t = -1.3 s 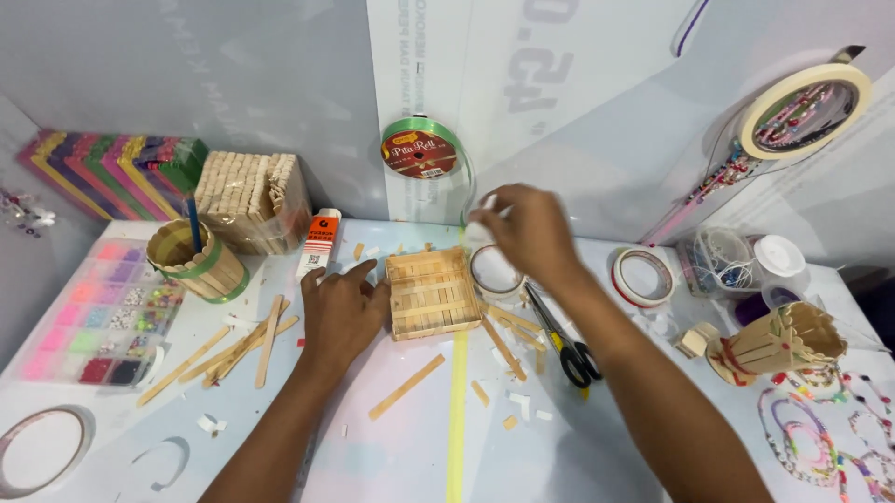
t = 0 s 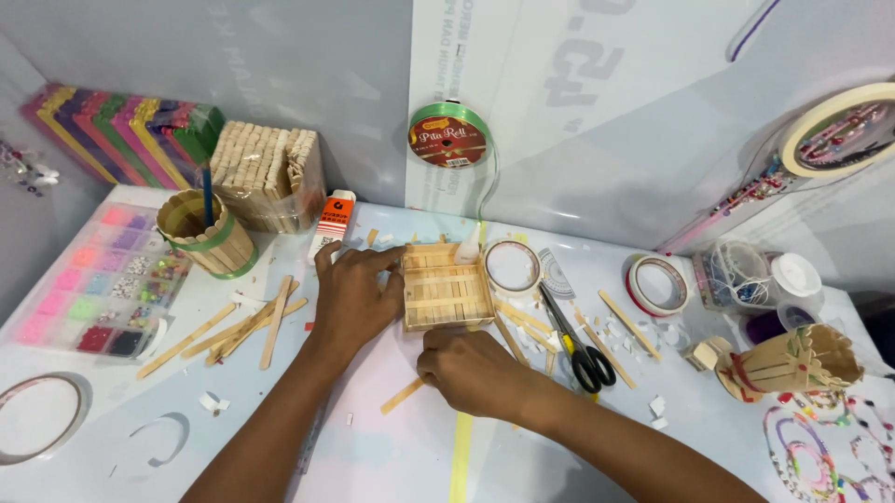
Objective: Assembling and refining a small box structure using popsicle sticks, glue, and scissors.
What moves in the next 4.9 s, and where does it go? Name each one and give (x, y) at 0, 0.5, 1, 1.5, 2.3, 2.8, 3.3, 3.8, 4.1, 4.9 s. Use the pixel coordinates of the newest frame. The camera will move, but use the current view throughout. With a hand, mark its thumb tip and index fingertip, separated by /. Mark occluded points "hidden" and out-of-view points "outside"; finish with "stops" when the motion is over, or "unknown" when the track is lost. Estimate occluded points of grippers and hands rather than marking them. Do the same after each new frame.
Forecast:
trimmed wooden popsicle stick: (410, 390) (417, 411) (431, 248) (423, 259) (421, 259) (426, 260) (427, 260) (449, 258) (449, 258) (442, 260)
left hand: (391, 274)/(404, 252) (381, 267)/(396, 250) (382, 268)/(398, 253) (395, 284)/(396, 258) (399, 285)/(401, 257) (404, 264)/(414, 255) stops
right hand: (434, 369)/(446, 383) (442, 392)/(446, 400) (467, 254)/(464, 257) (455, 255)/(452, 261) (449, 258)/(448, 263) (452, 259)/(448, 263) (451, 260)/(447, 264) (501, 248)/(490, 246) (488, 257)/(476, 253) (481, 259)/(476, 261)

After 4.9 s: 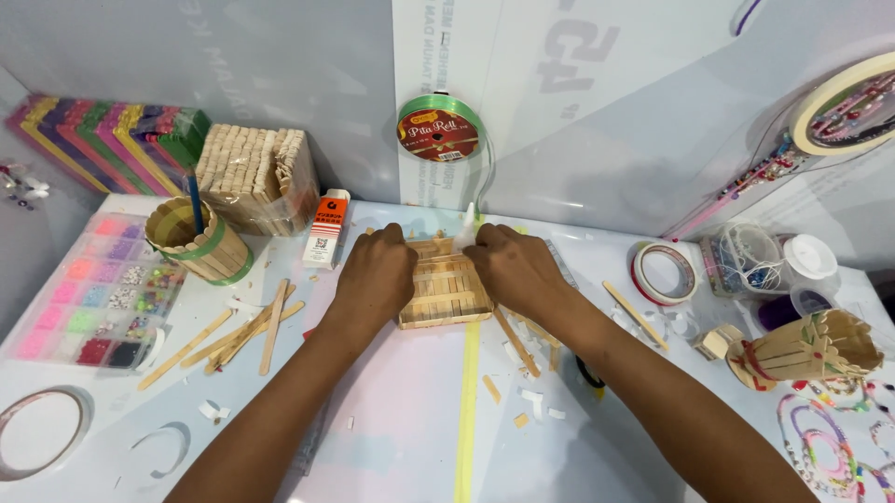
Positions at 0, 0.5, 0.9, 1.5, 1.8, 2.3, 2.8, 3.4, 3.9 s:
square popsicle stick box: (443, 285) (445, 282) (428, 262) (429, 240) stops
small white glue bottle: (467, 229) (467, 229) (467, 229) (467, 229) (467, 229) (439, 193) (426, 218) (859, 236) (829, 281)
left hand: (401, 265)/(404, 265) (403, 265)/(405, 246) (394, 309)/(389, 258) (357, 293)/(345, 251) (341, 283)/(331, 255) (377, 308)/(382, 274) (380, 308)/(387, 276) (387, 306)/(396, 271) (387, 308)/(397, 273)
right hand: (480, 255)/(475, 257) (481, 270)/(482, 261) (472, 304)/(466, 293) (522, 292)/(518, 273) (499, 268)/(496, 251) (452, 192)/(466, 192) (446, 214)/(455, 208) (734, 241)/(764, 250) (782, 275)/(784, 277)

